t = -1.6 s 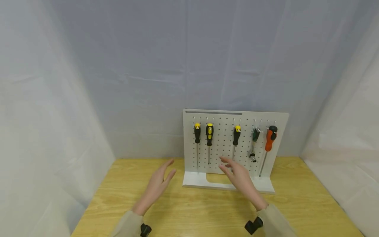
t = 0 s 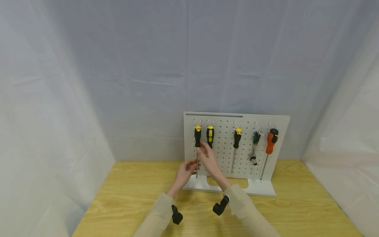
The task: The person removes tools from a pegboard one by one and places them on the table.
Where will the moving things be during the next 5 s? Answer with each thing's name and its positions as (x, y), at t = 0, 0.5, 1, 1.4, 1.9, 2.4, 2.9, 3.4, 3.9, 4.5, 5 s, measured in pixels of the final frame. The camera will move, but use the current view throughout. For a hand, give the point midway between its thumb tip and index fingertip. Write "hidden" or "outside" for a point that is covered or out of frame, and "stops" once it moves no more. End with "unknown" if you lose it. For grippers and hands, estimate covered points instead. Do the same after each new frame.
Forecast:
long black screwdriver with yellow cap: (197, 148) (198, 150) (197, 152) (198, 153) (199, 153) (197, 154) (191, 161) (179, 175) (171, 190) (161, 206) (160, 212)
left hand: (193, 161) (193, 163) (194, 165) (195, 167) (195, 169) (194, 170) (185, 177) (174, 192) (164, 207) (155, 226) (153, 231)
right hand: (194, 144) (195, 140) (193, 140) (194, 140) (194, 141) (194, 140) (187, 145) (177, 155) (169, 169) (160, 185) (159, 192)

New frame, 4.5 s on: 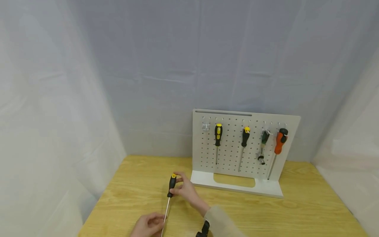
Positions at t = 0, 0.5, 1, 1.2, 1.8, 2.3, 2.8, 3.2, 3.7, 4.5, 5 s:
left hand: (162, 218) (160, 223) (160, 224) (159, 224) (160, 224) (160, 224) (157, 213) (160, 202) (173, 190) (199, 165) (205, 153)
right hand: (168, 180) (167, 186) (168, 187) (168, 187) (167, 188) (168, 188) (171, 183) (183, 176) (199, 171) (217, 148) (215, 138)

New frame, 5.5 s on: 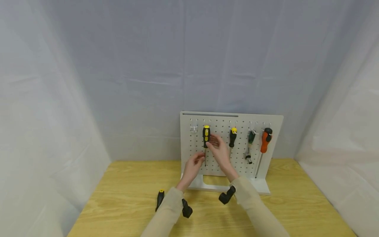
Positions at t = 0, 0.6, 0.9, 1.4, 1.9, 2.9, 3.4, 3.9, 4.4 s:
black screwdriver with yellow patches on handle: (205, 147) (205, 149) (206, 151) (205, 154) (205, 156) (202, 167) (196, 179) (189, 191) (182, 204)
left hand: (199, 154) (200, 157) (201, 159) (200, 162) (199, 165) (196, 176) (190, 188) (183, 200) (177, 213)
right hand: (203, 137) (202, 139) (202, 140) (202, 142) (201, 144) (199, 151) (193, 161) (186, 172) (179, 184)

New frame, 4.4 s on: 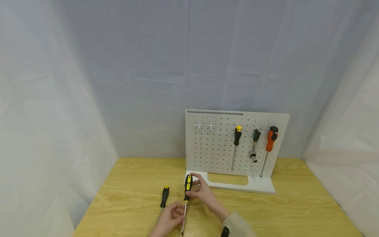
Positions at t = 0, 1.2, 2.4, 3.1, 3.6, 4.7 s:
black screwdriver with yellow patches on handle: (187, 201) (180, 208) (178, 211) (179, 203) stops
left hand: (181, 210) (175, 218) (175, 216) (176, 197) (189, 184) (211, 158)
right hand: (184, 181) (177, 191) (178, 191) (191, 181) (212, 166) (234, 133)

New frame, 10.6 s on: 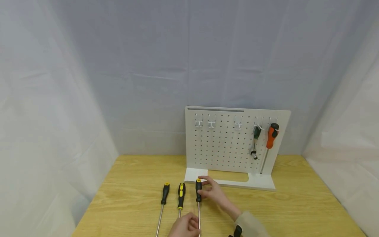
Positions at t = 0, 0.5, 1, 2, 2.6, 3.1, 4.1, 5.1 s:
long black screwdriver with yellow cap: (198, 204) (199, 207) (198, 208) (198, 208) (197, 209) (197, 212) stops
left hand: (195, 223) (194, 226) (195, 224) (194, 221) (192, 217) (191, 208) (207, 178) (223, 159)
right hand: (193, 182) (194, 188) (194, 188) (194, 188) (194, 189) (195, 188) (238, 152) (250, 140)

